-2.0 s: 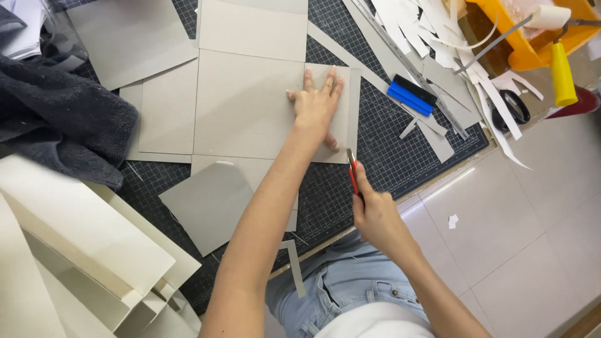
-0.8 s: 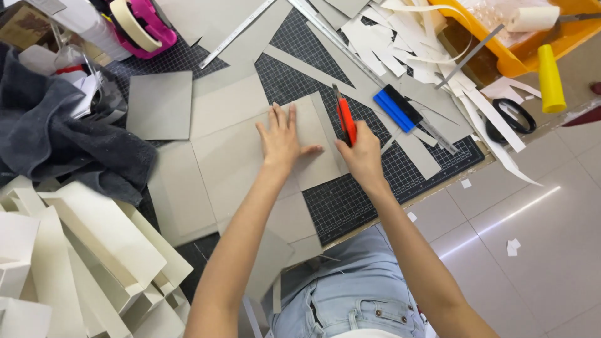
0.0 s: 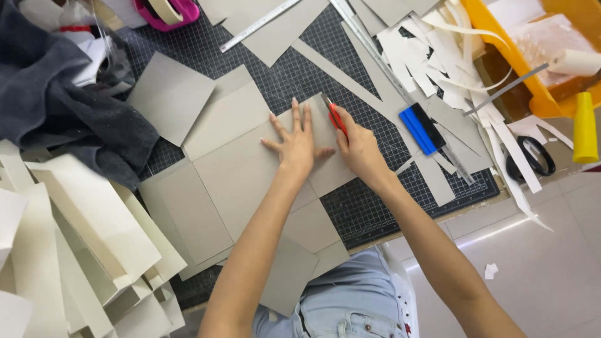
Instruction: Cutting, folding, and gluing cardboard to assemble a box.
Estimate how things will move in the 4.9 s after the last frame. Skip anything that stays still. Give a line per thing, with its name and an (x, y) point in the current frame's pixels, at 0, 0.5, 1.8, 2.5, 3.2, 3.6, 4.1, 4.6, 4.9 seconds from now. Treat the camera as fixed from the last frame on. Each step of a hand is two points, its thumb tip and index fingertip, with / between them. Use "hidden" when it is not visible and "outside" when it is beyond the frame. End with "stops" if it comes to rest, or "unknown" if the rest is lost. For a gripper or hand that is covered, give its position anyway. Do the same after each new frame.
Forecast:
cross-shaped grey cardboard box blank: (242, 177) (239, 175) (239, 176) (238, 177) (241, 180) (245, 181) (250, 167) (247, 163) (245, 161)
red utility knife: (336, 116) (323, 110) (327, 120) (339, 140) (377, 160) (388, 148) (389, 114) (341, 142) (337, 141)
narrow grey cardboard strip: hidden hidden hidden (321, 119) (321, 119) (356, 70) (377, 44) (383, 57) (383, 57)
left hand: (333, 154)/(306, 107) (326, 154)/(305, 105) (330, 153)/(303, 104) (332, 151)/(303, 104) (334, 151)/(302, 105) (331, 167)/(332, 136) (332, 137)/(315, 112) (321, 137)/(321, 119) (321, 131)/(319, 121)
right hand: (336, 133)/(331, 107) (332, 126)/(319, 105) (334, 135)/(324, 111) (348, 158)/(335, 134) (383, 175)/(367, 145) (385, 160)/(384, 130) (385, 124)/(388, 98) (341, 155)/(341, 128) (339, 153)/(336, 128)

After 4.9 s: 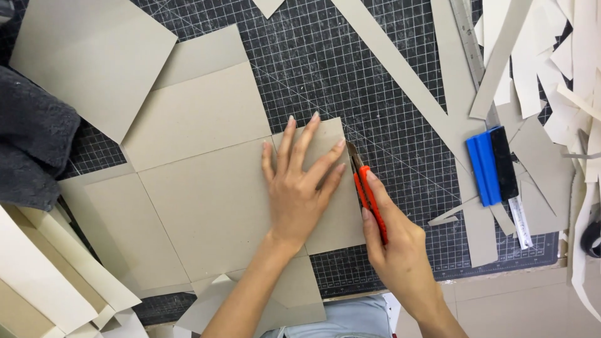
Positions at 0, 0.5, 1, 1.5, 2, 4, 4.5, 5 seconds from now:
cross-shaped grey cardboard box blank: (218, 207) (212, 207) (209, 209) (214, 200) (222, 191) outside outside outside
red utility knife: (367, 195) (361, 191) (391, 211) (374, 199) (386, 203) (431, 194) stops
black-handled scissors: (593, 241) (593, 241) (593, 241) (593, 241) hidden hidden hidden outside
left hand: (343, 163)/(343, 145) (341, 162)/(343, 142) (337, 162)/(337, 136) (320, 168)/(310, 138) (313, 171)/(303, 143) (307, 256)/(302, 262) (309, 268)/(310, 269) (342, 249)/(339, 254)
right hand: (367, 214)/(369, 174) (363, 226)/(362, 181) (381, 225)/(390, 177) (366, 217)/(384, 179) (381, 213)/(396, 181) unknown

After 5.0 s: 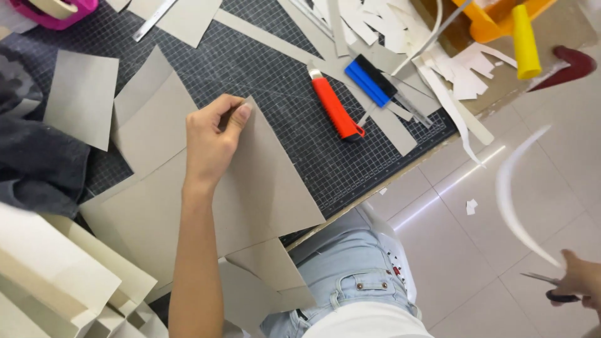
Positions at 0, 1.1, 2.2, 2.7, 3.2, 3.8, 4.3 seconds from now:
cross-shaped grey cardboard box blank: (202, 202) (216, 195) (216, 194) (215, 193) stops
black-handled scissors: (562, 286) (367, 238) (365, 234) (366, 236) (364, 231) (357, 220) (344, 209)
left hand: (248, 106)/(252, 116) (231, 96)/(239, 107) (233, 95)/(240, 107) (236, 96)/(242, 108) (235, 95)/(242, 109) (235, 98)/(241, 110) (234, 100)/(240, 112)
right hand: (554, 301)/(563, 250) (401, 275)/(368, 237) (392, 277)/(370, 237) (388, 275)/(372, 236) (382, 270)/(368, 234) (387, 259)/(362, 222) (372, 245)/(347, 208)

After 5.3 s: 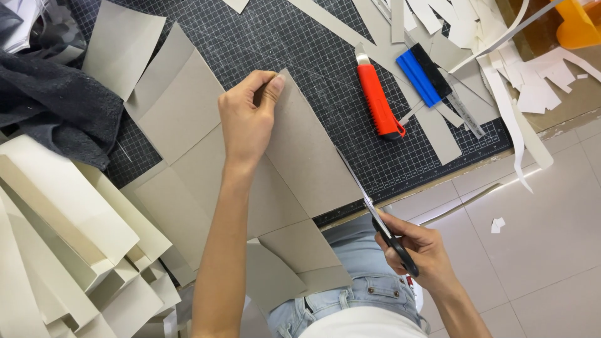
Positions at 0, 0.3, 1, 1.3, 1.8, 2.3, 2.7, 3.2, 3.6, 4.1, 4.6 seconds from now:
cross-shaped grey cardboard box blank: (237, 178) (236, 177) (236, 181) (236, 181) (235, 182) (234, 184) (234, 185) (234, 185) (233, 187) stops
black-handled scissors: (374, 212) (374, 207) (366, 190) (366, 189) (364, 188) (357, 174) (353, 162) (351, 159) (349, 154) (342, 143) (342, 141)
left hand: (281, 77)/(285, 90) (280, 76)/(285, 91) (284, 77)/(290, 87) (284, 77)/(289, 86) (282, 77)/(287, 86) (285, 79)/(289, 90) (286, 81)/(290, 92) (287, 83)/(290, 92) stops
right hand: (385, 255)/(380, 212) (396, 248)/(377, 205) (377, 228)/(365, 190) (376, 227)/(366, 189) (369, 228)/(367, 190) (370, 207)/(356, 169) (362, 197)/(353, 161) (361, 197)/(355, 162) (362, 189)/(352, 151) (355, 179)/(347, 141) (352, 178)/(348, 141)

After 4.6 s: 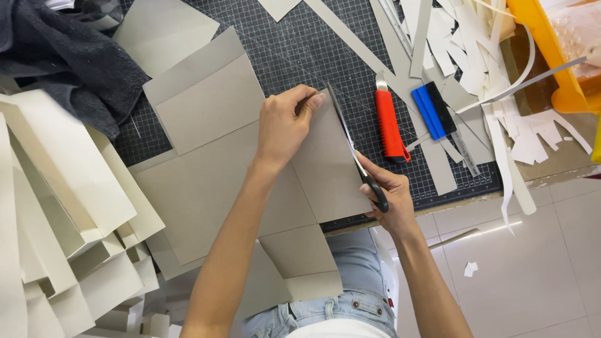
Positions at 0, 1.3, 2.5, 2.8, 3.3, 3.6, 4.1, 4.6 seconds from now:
cross-shaped grey cardboard box blank: (244, 180) (242, 185) (232, 185) (227, 187) (221, 195) (224, 181) (232, 178) (232, 179)
black-handled scissors: (355, 155) (354, 159) (486, 139) (478, 134) (480, 130) (479, 136) (460, 169) (407, 250)
left hand: (322, 93)/(322, 102) (321, 98)/(323, 104) (297, 83)/(304, 101) (283, 74)/(300, 98) (302, 81)/(317, 92) (328, 81)/(337, 91) (338, 78)/(343, 93) (338, 76)/(343, 90)
right hand: (360, 190)/(360, 156) (353, 197)/(361, 164) (471, 165)/(487, 137) (445, 151)/(466, 129) (455, 149)/(473, 126) (460, 167)/(468, 147) (436, 211)/(458, 192) (417, 296)/(396, 238)

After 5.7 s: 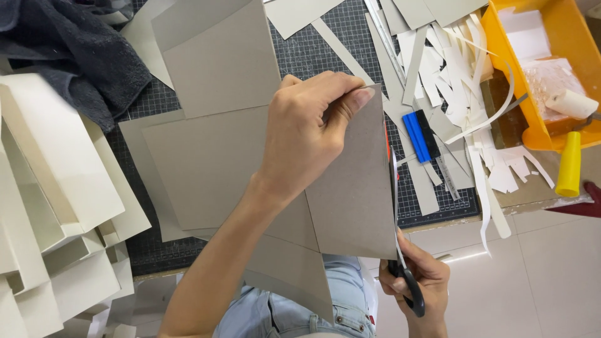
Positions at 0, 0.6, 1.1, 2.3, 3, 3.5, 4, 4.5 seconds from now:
cross-shaped grey cardboard box blank: (249, 177) (248, 177) (248, 176) (244, 185) (230, 164) (252, 164) (255, 163) (252, 157)
black-handled scissors: (399, 246) (402, 244) (399, 242) (446, 164) (445, 172) stops
left hand: (364, 90)/(366, 100) (360, 91)/(362, 104) (360, 93)/(363, 102) (350, 93)/(351, 102) (310, 262)/(315, 257) (314, 244)/(321, 239) (328, 242)/(332, 243) (295, 275)/(291, 275)
right hand: (397, 283)/(402, 233) (402, 283)/(398, 227) (398, 278)/(401, 226) (430, 189)/(446, 164) (387, 197)/(346, 190) (354, 201)/(336, 194) (337, 210)/(332, 196) (330, 217)/(335, 188)

